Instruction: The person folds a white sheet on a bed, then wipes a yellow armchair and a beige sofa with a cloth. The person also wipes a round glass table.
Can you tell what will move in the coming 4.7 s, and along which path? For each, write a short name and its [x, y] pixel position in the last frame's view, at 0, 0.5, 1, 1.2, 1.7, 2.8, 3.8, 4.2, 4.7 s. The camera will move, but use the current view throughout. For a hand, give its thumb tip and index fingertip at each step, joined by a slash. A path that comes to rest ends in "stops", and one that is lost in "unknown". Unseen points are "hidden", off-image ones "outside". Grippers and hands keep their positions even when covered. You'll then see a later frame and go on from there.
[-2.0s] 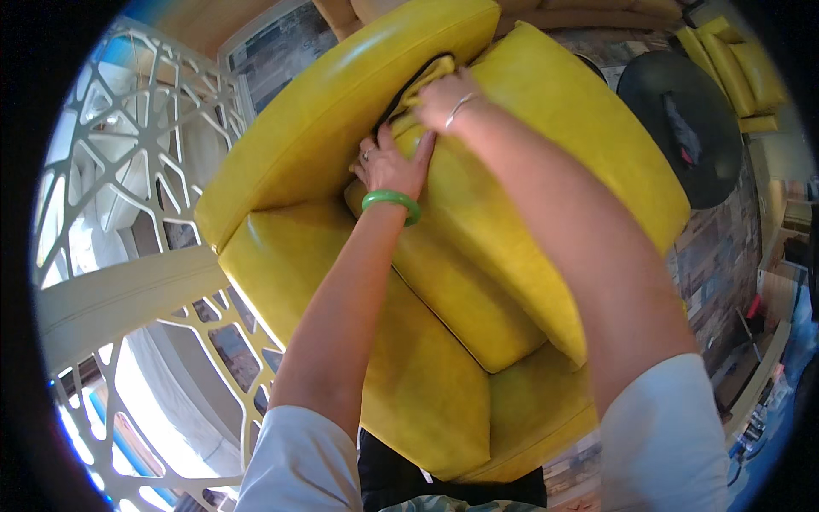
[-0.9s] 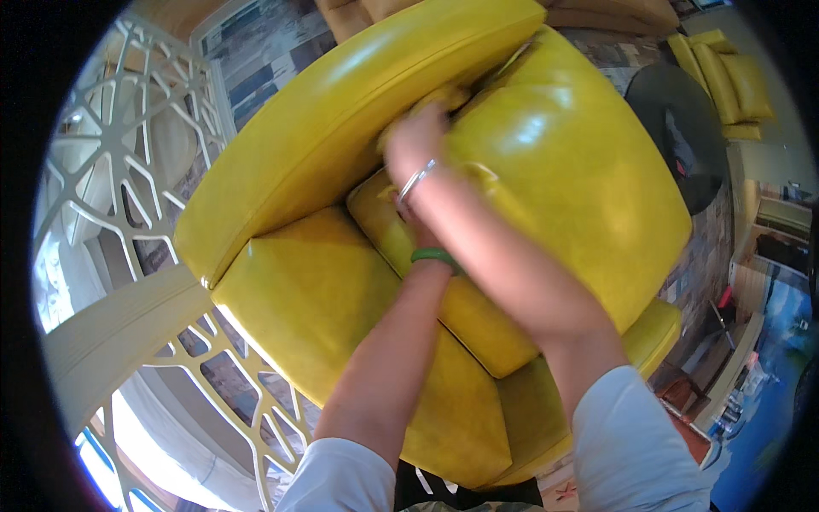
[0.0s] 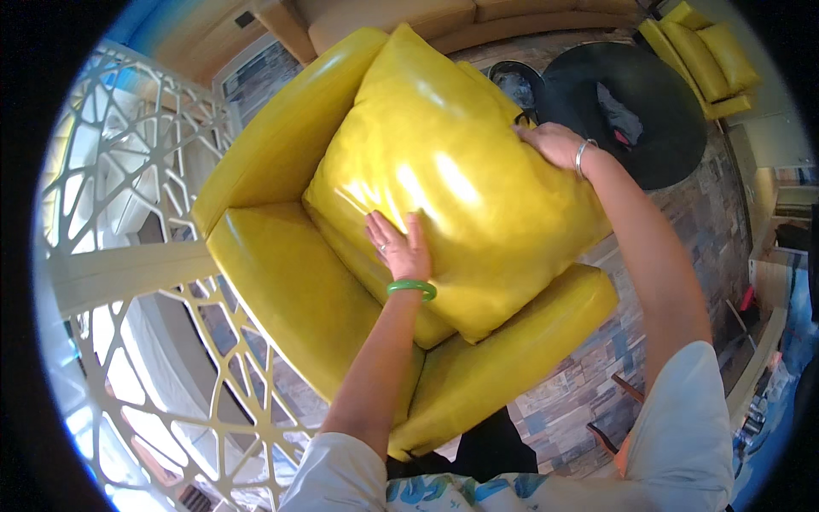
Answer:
yellow and dark grey cloth with black trim: [525, 124] [330, 351] [238, 279] [327, 372] [270, 306] [286, 306] [307, 185] [345, 315] [405, 373]
yellow leather throw pillow: [448, 192] [315, 349] [327, 329] [300, 343] [306, 341] [299, 337] [315, 310] [313, 305] [325, 311]
left hand: [418, 241]/[389, 210] [240, 339]/[200, 333] [221, 316]/[200, 293] [248, 333]/[225, 298] [284, 336]/[248, 310] [260, 334]/[233, 308] [308, 279]/[276, 246] [305, 281]/[275, 247] unknown
right hand: [513, 128]/[527, 152] [340, 368]/[336, 350] [242, 305]/[234, 278] [345, 406]/[324, 382] [278, 324]/[266, 286] [313, 344]/[288, 303] [293, 207]/[295, 202] [339, 339]/[333, 293] [377, 399]/[390, 350]

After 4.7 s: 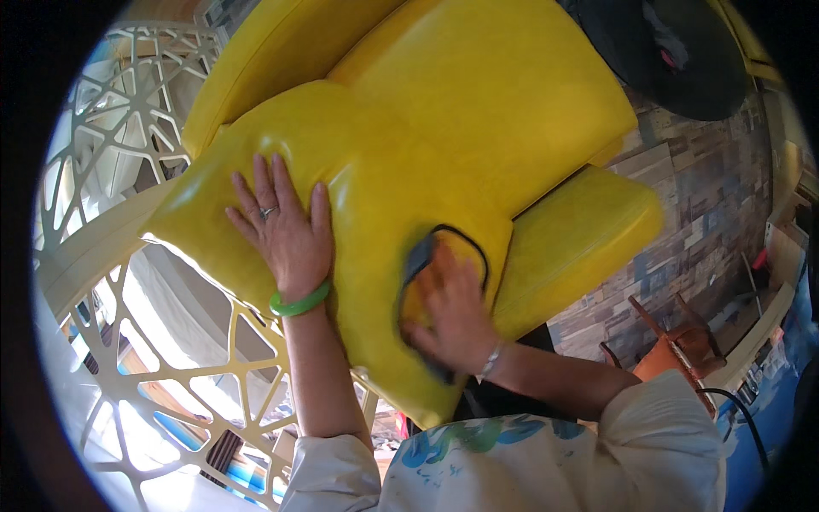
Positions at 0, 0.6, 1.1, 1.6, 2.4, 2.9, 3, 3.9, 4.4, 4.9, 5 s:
yellow and dark grey cloth with black trim: [440, 292] [443, 271] [398, 186] [493, 166] [638, 115] [630, 124] [609, 134] [563, 256] [575, 255] [599, 212] [630, 226]
yellow leather throw pillow: [343, 236] [350, 241] [337, 238] [343, 238] [341, 230] [347, 224] [319, 247] [296, 230] [295, 240] [305, 268] [290, 269]
right hand: [408, 324]/[422, 265] [421, 300]/[425, 247] [390, 213]/[388, 176] [490, 198]/[463, 185] [636, 85]/[641, 98] [638, 108]/[644, 106] [613, 130]/[617, 124] [559, 264]/[552, 263] [567, 262]/[574, 251] [581, 216]/[567, 182] [616, 221]/[597, 188]

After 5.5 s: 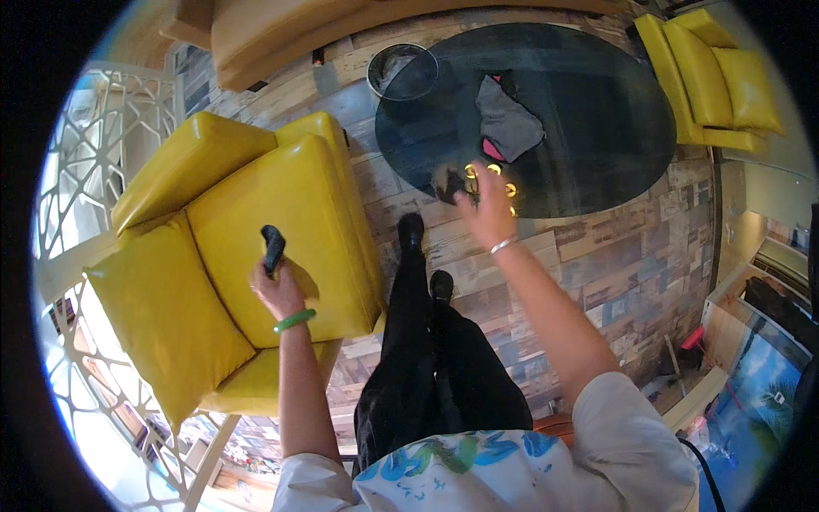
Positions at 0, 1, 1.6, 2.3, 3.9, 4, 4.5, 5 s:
yellow and dark grey cloth with black trim: [282, 260] [287, 203] stops
grey and pink cloth: [508, 120] [441, 66] [500, 161] [584, 109] [622, 102] [610, 106] [545, 88] [466, 111]
left hand: [278, 267]/[268, 259] [461, 97]/[437, 73] [511, 177]/[496, 161] [575, 130]/[571, 108] [623, 122]/[624, 106] [610, 124]/[610, 107] [541, 112]/[537, 90] [467, 145]/[456, 121]
right hand: [456, 197]/[471, 165] [442, 104]/[432, 87] [516, 184]/[502, 172] [585, 132]/[581, 114] [626, 125]/[628, 113] [613, 126]/[615, 114] [545, 112]/[545, 96] [470, 139]/[465, 120]

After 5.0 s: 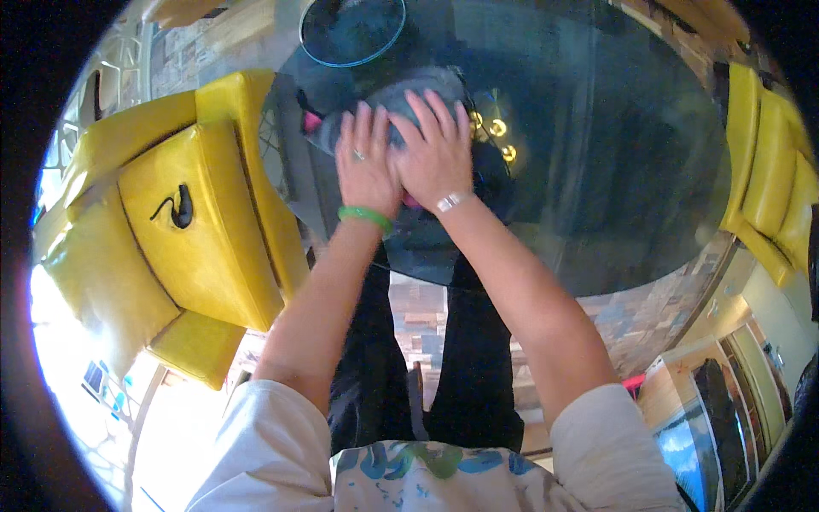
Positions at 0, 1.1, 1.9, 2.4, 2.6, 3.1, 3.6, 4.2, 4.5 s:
grey and pink cloth: [390, 118] [680, 236] [632, 177] [480, 33] [398, 90] [360, 46] [358, 47] [389, 83] [394, 85]
left hand: [395, 159]/[386, 120] [659, 255]/[675, 242] [615, 205]/[634, 179] [479, 69]/[485, 31] [408, 126]/[404, 83] [373, 85]/[378, 49] [264, 116]/[260, 96] [206, 167]/[199, 143] [220, 154]/[206, 130]
right hand: [397, 155]/[397, 123] [662, 263]/[670, 253] [621, 199]/[633, 189] [483, 62]/[497, 39] [406, 119]/[415, 89] [371, 74]/[388, 48] [358, 77]/[377, 53] [404, 119]/[412, 92] [405, 120]/[411, 88]

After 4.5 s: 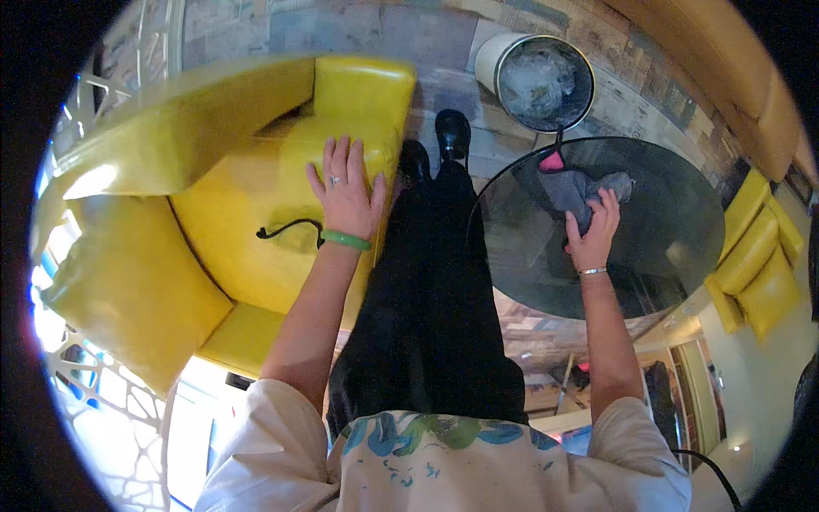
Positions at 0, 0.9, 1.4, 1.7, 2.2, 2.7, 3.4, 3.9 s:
yellow and dark grey cloth with black trim: [307, 236] [318, 238] [339, 168] [337, 143] [335, 138] [328, 93] [353, 63] [388, 85]
left hand: [377, 176]/[360, 140] [316, 234]/[308, 225] [291, 201]/[300, 181] [352, 165]/[352, 146] [345, 165]/[333, 143] [360, 119]/[345, 96] [373, 72]/[356, 64] [408, 95]/[397, 80]
right hand: [571, 215]/[590, 200] [345, 203]/[339, 195] [401, 134]/[392, 111] [361, 154]/[358, 137] [344, 155]/[346, 136] [347, 96]/[337, 89] [363, 64]/[363, 71] [413, 93]/[423, 101]

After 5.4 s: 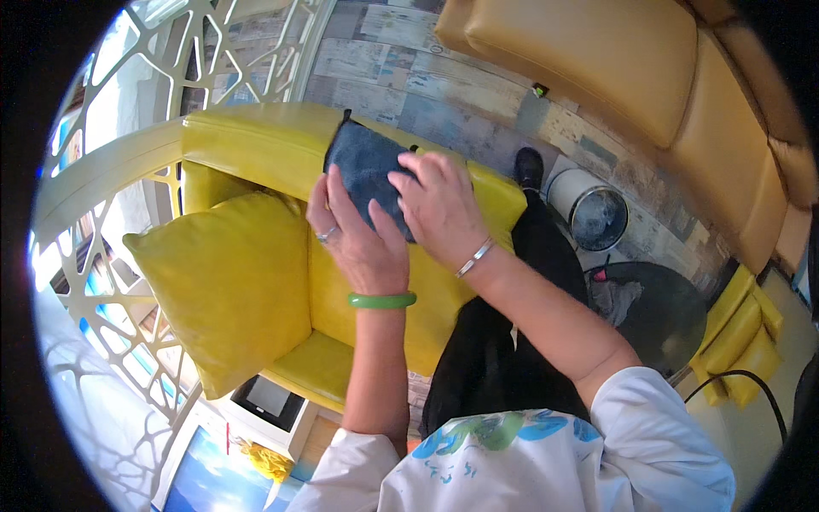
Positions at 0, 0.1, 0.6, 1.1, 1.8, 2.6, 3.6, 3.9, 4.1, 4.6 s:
yellow and dark grey cloth with black trim: [375, 173] [365, 171] [319, 152] [334, 173] [342, 165] [342, 157] [266, 130] [309, 141] [310, 124] [376, 143]
left hand: [379, 194]/[352, 156] [381, 184]/[352, 153] [321, 172]/[290, 162] [337, 178]/[299, 182] [348, 181]/[313, 176] [359, 157]/[320, 143] [283, 133]/[273, 123] [322, 155]/[316, 143] [321, 134]/[316, 127] [385, 148]/[374, 138]
right hand: [411, 198]/[398, 169] [396, 203]/[382, 169] [339, 187]/[329, 160] unknown

